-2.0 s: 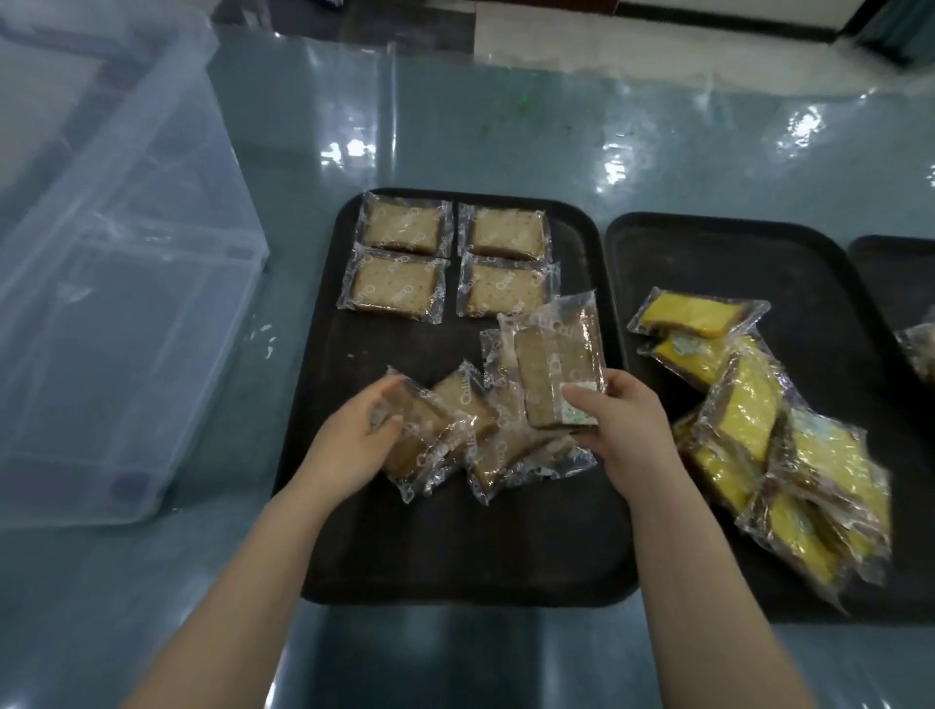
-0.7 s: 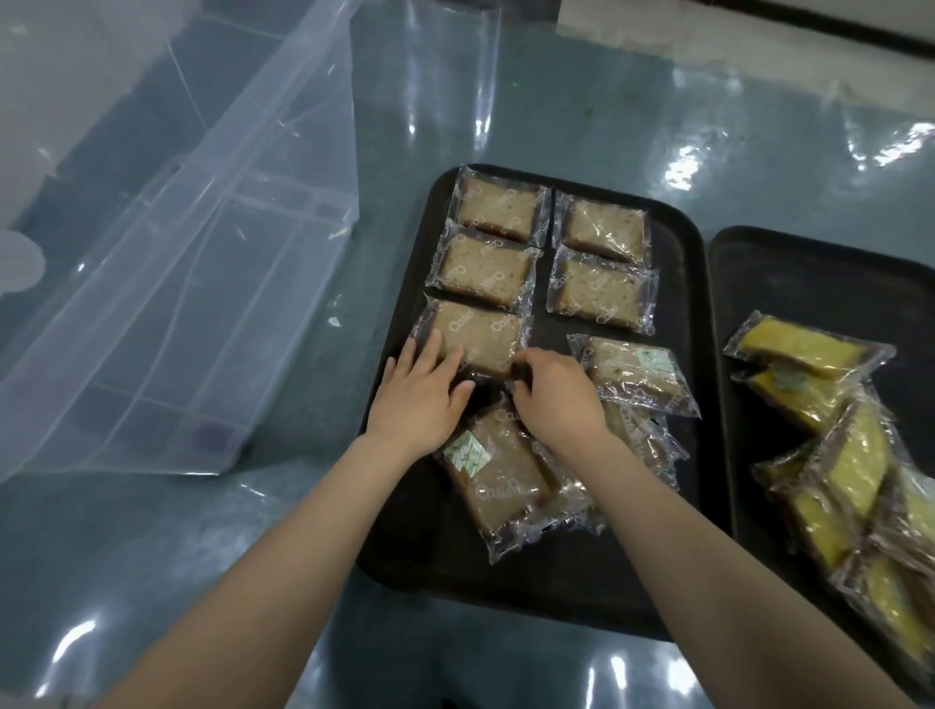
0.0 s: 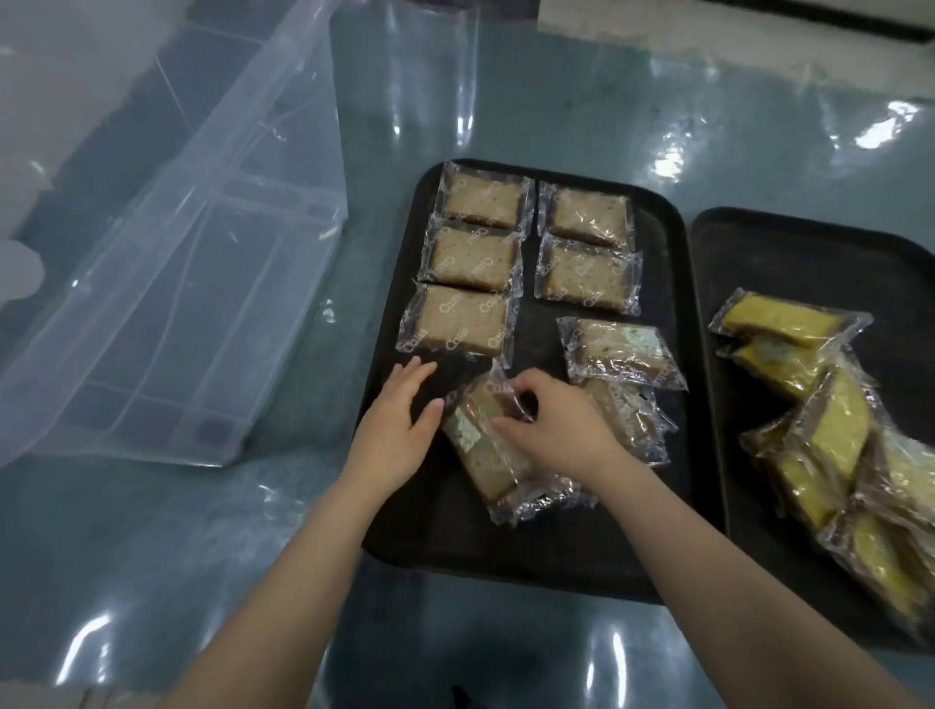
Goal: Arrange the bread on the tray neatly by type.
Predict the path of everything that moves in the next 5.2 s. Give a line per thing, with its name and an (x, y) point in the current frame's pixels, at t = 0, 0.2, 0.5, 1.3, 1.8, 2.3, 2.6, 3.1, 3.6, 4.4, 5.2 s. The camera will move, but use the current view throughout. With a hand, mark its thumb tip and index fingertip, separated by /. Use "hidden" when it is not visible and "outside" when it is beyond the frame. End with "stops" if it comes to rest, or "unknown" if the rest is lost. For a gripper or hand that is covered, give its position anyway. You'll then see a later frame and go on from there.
wrapped brown bread slice: (621, 351) (621, 351) (621, 351) (621, 351) (621, 351) (621, 351) (621, 351) (621, 351) (621, 351) (607, 327) (596, 344)
wrapped brown bread slice: (489, 436) (497, 354) (450, 405) (446, 402) stops
wrapped brown bread slice: (538, 488) (538, 488) (538, 488) (566, 492) (593, 535) (458, 523) (447, 515) (431, 507) (451, 506) stops
wrapped brown bread slice: (614, 417) (614, 417) (614, 417) (614, 417) (614, 417) (614, 417) (614, 417) (614, 417) (614, 417) (614, 417) (610, 460)
left hand: (439, 394)/(433, 353) (422, 401)/(416, 368) (391, 414)/(384, 381) (475, 457)/(465, 404) (463, 454)/(447, 394) (403, 495)/(387, 432) (415, 495)/(421, 438) (409, 507)/(398, 445) (478, 467)/(467, 396) (552, 433)/(531, 376) (605, 426)/(581, 383)
right hand: (487, 417)/(506, 396) (495, 356)/(520, 323) (449, 436)/(437, 394) (547, 491)/(535, 416) (564, 494)/(546, 462) (460, 473)/(444, 453) (472, 489)/(448, 449) (473, 512)/(455, 459) (596, 464)/(590, 426) (660, 320)/(646, 313) (615, 370)/(601, 350)

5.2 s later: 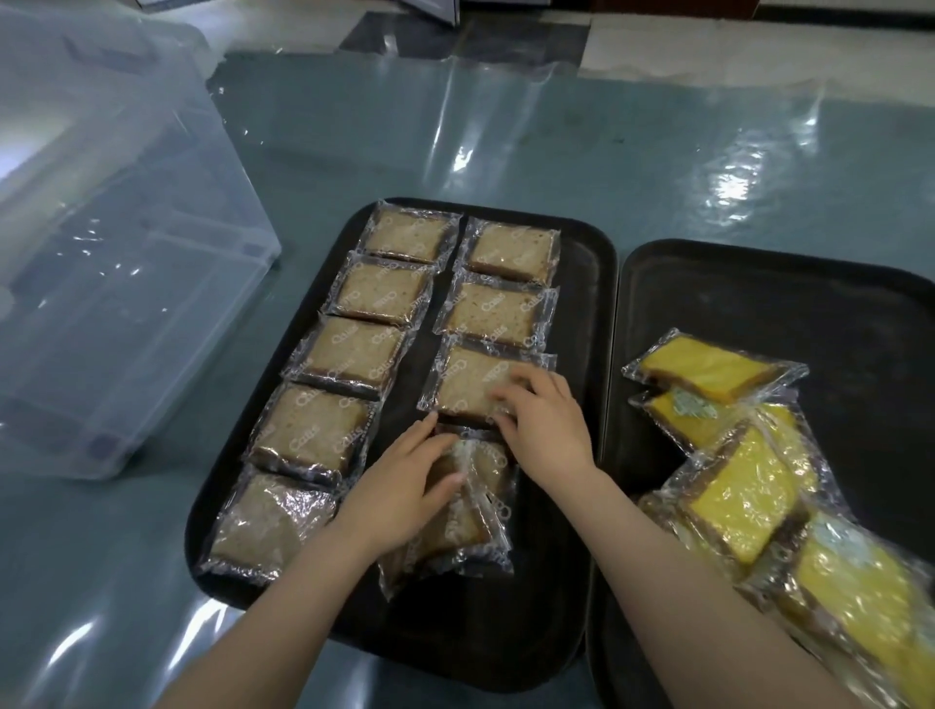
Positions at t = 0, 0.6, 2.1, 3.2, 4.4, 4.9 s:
wrapped brown bread slice: (446, 512) (415, 543) (272, 513) (421, 570) stops
wrapped brown bread slice: (484, 465) (477, 481) (447, 467) (451, 461) stops
left hand: (464, 473)/(457, 424) (419, 495)/(407, 470) (248, 478)/(252, 461) (245, 522)/(269, 501) (347, 467)/(353, 412) (368, 455)/(371, 402)
right hand: (499, 412)/(489, 390) (479, 518)/(520, 489) (439, 544)/(467, 476) (461, 621)/(418, 558) (480, 447)/(517, 390) (472, 439)/(502, 385)

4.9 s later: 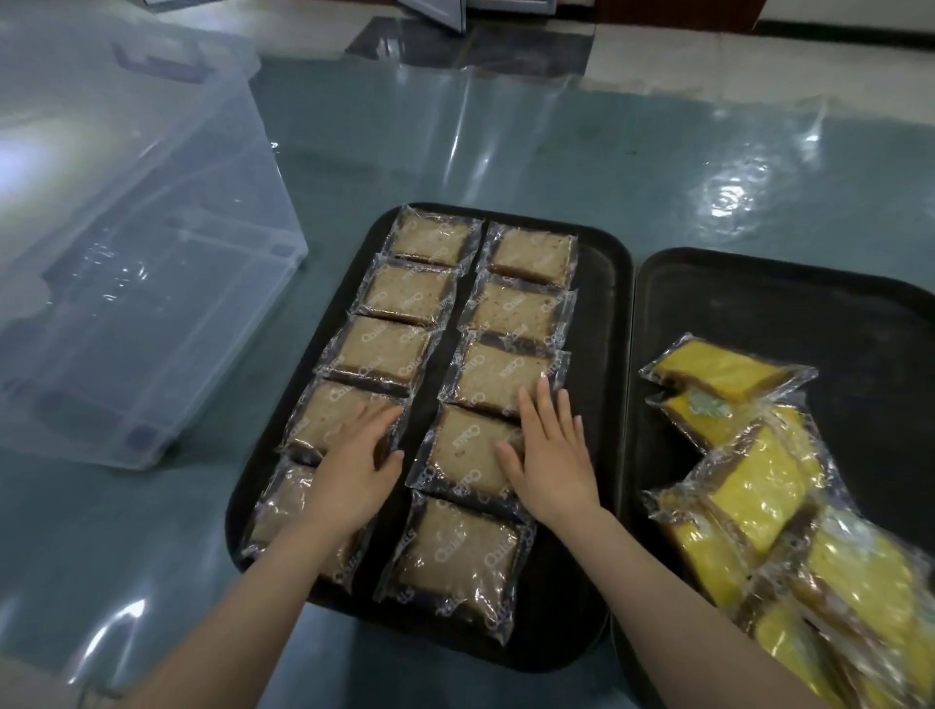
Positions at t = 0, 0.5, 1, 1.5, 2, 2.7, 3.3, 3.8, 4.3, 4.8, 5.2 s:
wrapped yellow bread slice: (855, 577) (855, 577) (855, 577) (855, 577) (855, 577) (894, 592) outside (926, 426) (896, 326) stops
wrapped yellow bread slice: (760, 487) (760, 487) (760, 487) (760, 487) (760, 487) (760, 487) (769, 489) (750, 489) (771, 377) (827, 374) (895, 394)
wrapped yellow bread slice: (722, 370) (722, 370) (722, 370) (722, 370) (722, 370) (722, 370) (722, 370) (722, 370) (729, 371) (737, 373) (744, 374)
left hand: (400, 448)/(402, 399) (419, 444)/(424, 399) (391, 460)/(395, 413) (352, 488)/(362, 438) (424, 516)/(447, 471) (630, 516)/(645, 470) (768, 464)/(787, 420) (748, 457)/(756, 451) (748, 351)/(762, 348) (794, 344)/(804, 336) (793, 388)/(778, 334)
right hand: (499, 435)/(526, 384) (499, 435)/(522, 385) (487, 506)/(509, 438) (478, 539)/(500, 477) (623, 608)/(646, 555) (823, 625)/(846, 555) outside (870, 454)/(867, 423) (836, 351)/(848, 322) (864, 375)/(854, 355) (925, 404)/(919, 401)

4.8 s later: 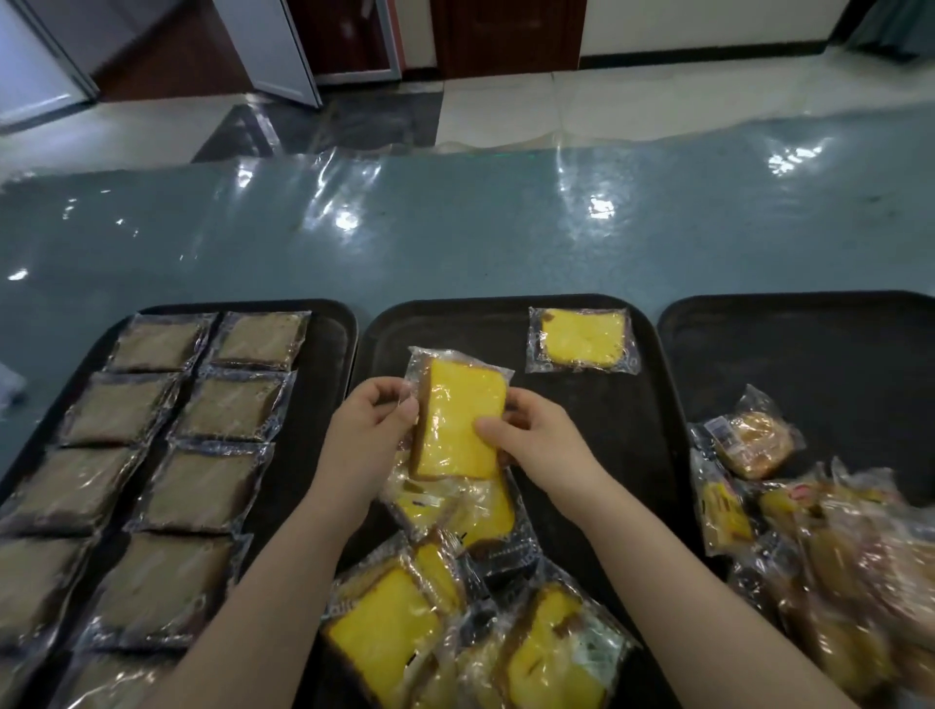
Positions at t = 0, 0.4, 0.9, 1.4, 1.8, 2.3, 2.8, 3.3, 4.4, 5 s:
wrapped yellow bread slice: (459, 420) (570, 412) (588, 415) stops
wrapped yellow bread slice: (417, 427) (420, 428) (406, 426) (405, 421) (423, 471) (511, 500) (550, 534) (599, 521) (589, 509) (589, 509)
wrapped yellow bread slice: (488, 512) (488, 512) (488, 512) (488, 512) (488, 512) (488, 512) (488, 512) (488, 512) (481, 487) (487, 440)
wrapped yellow bread slice: (425, 504) (425, 504) (425, 504) (425, 504) (425, 504) (425, 504) (425, 504) (421, 466) (422, 458) (374, 428)
left hand: (409, 400)/(414, 391) (439, 438)/(423, 386) (430, 451)/(427, 408) (395, 428)/(413, 399) (366, 461)/(391, 455) (425, 505)/(439, 497) (488, 528)/(507, 517) (441, 513)/(431, 459) (470, 529)/(420, 441) (362, 427)/(369, 430)
right hand: (476, 417)/(475, 396) (576, 421)/(586, 415) (549, 457)/(555, 410) (545, 449)/(556, 405) (478, 480)/(496, 432) (569, 517)/(566, 482) (593, 544)/(589, 516) (603, 588)/(573, 534) (493, 497)/(502, 454) (510, 426)/(519, 410)

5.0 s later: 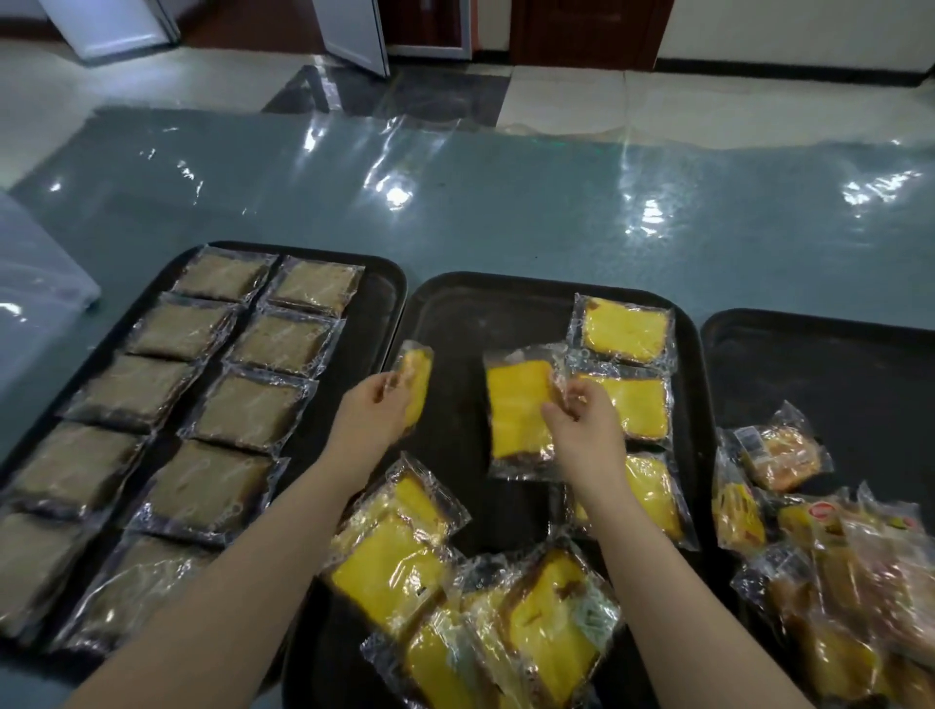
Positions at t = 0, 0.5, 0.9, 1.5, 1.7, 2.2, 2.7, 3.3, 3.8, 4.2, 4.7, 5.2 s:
wrapped yellow bread slice: (523, 408) (461, 329) (479, 365) (465, 329) (461, 355) (493, 322) (487, 309) stops
wrapped yellow bread slice: (413, 383) (349, 364) (345, 379) (354, 371) (365, 377) (394, 378) (416, 382) (480, 383) (477, 371) stops
wrapped yellow bread slice: (415, 504) (415, 504) (415, 504) (415, 504) (415, 504) (415, 504) (415, 504) (415, 504) (415, 504) (409, 499) (442, 469) (458, 449)
left hand: (406, 377)/(412, 381) (294, 356)/(306, 355) (307, 379)/(307, 366) (312, 368)/(311, 360) (322, 374)/(322, 365) (355, 373)/(356, 362) (370, 363)/(383, 361) (446, 412)/(428, 363) (430, 400)/(437, 366) (353, 505)/(357, 473) (351, 532)/(350, 493) (338, 518)/(345, 493)
right hand: (545, 399)/(557, 385) (493, 362)/(476, 335) (488, 425)/(469, 390) (514, 307)/(511, 289) (493, 338)/(499, 313) (493, 355)/(486, 321) (487, 358)/(470, 326) (497, 399)/(516, 350) (490, 416)/(485, 381) (429, 513)/(429, 496) (489, 468)/(496, 466) (461, 477)/(455, 435)

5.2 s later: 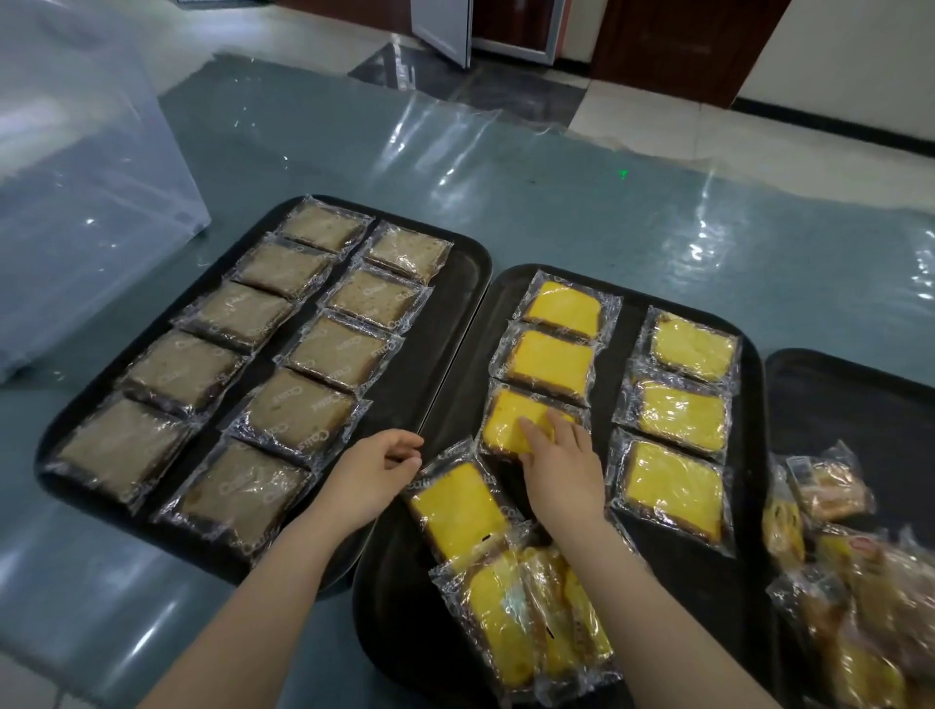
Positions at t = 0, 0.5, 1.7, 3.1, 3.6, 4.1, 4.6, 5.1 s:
wrapped yellow bread slice: (459, 510) (453, 522) (501, 501) stops
wrapped yellow bread slice: (500, 617) (500, 617) (543, 568) (457, 614) (467, 628) stops
wrapped yellow bread slice: (548, 611) (548, 611) (548, 611) (548, 611) (548, 611) (548, 611) (598, 672) (540, 583)
wrapped yellow bread slice: (589, 605) (589, 605) (589, 605) (589, 605) (674, 648) (651, 636) (653, 630) (630, 565)
left hand: (416, 461)/(424, 440) (427, 507)/(428, 475) (477, 493)/(463, 505) (409, 562)/(428, 525) (450, 555)/(462, 534) (562, 614)/(568, 592) (593, 647)/(580, 606) (514, 552)/(519, 531)
right hand: (527, 448)/(525, 411) (534, 504)/(541, 469) (502, 578)/(572, 553) (503, 610)/(525, 563) outside/(652, 641) outside/(664, 655) outside/(678, 677) (666, 651)/(653, 606)

